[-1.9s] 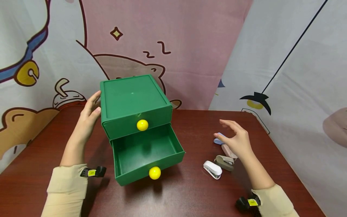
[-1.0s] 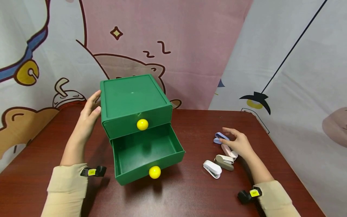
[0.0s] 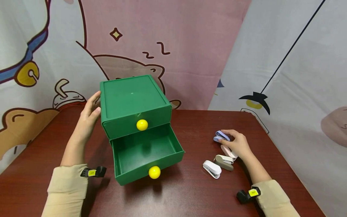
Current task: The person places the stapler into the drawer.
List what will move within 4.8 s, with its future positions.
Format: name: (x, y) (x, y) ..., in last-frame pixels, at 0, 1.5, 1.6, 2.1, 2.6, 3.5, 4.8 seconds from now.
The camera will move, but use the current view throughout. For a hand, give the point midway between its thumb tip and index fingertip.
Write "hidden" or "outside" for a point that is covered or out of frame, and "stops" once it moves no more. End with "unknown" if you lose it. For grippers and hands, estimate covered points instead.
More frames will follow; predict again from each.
light blue mini stapler: (222, 137) (196, 131) (192, 132) (170, 138) (165, 143) (161, 150) (161, 150)
right hand: (224, 136) (197, 131) (192, 132) (171, 138) (164, 143) (189, 139) (235, 146)

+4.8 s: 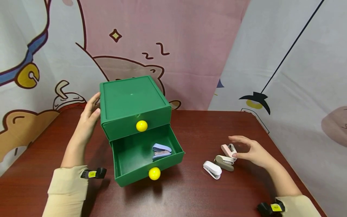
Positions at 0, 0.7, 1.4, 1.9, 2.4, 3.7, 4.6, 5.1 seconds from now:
pink and white mini stapler: (229, 151) (229, 152) (230, 148) (221, 141) (199, 140) (135, 152) (144, 158) (144, 158)
right hand: (235, 147) (235, 151) (235, 146) (227, 141) (205, 139) (140, 153) (141, 152) (155, 167)

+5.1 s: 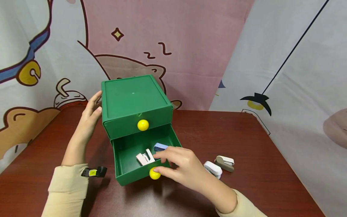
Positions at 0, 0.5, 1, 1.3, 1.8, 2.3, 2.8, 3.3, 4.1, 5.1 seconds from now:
green drawer with yellow knob: (152, 168) (152, 168) (151, 166) (147, 153) (144, 142) (143, 139) stops
green drawer with yellow knob: hidden hidden hidden hidden (144, 152) (144, 152) (144, 152) (145, 153) (152, 174) (152, 175)
right hand: (156, 166) (158, 179) (157, 174) (152, 159) (148, 147) (147, 144) (152, 150) (149, 158) (157, 180) (213, 155)

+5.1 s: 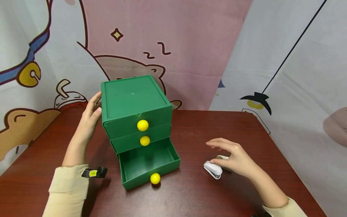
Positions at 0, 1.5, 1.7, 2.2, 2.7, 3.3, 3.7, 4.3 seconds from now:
olive and cream mini stapler: (223, 162) (222, 158) (219, 154) (201, 148) (182, 147) (165, 150) (165, 154) (167, 162)
right hand: (213, 154) (224, 158) (222, 154) (204, 148) (184, 148) (167, 151) (167, 153) (178, 154)

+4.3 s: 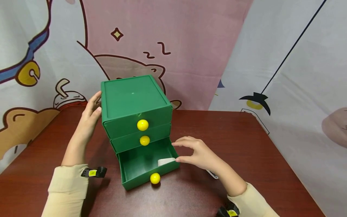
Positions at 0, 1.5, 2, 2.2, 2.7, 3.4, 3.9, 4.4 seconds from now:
white mini stapler: (213, 175) (212, 170) (211, 168) (208, 164) (192, 154) (164, 153) (156, 154) (155, 156)
right hand: (178, 154) (215, 168) (212, 167) (210, 162) (193, 153) (163, 154) (155, 154) (154, 156)

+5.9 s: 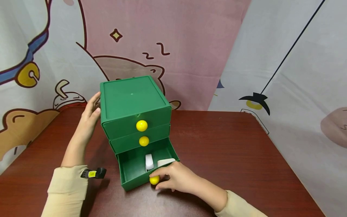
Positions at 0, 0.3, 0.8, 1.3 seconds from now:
green drawer with yellow knob: (151, 175) (150, 173) (145, 158) (144, 152)
right hand: (156, 185) (154, 182) (149, 164) (148, 156)

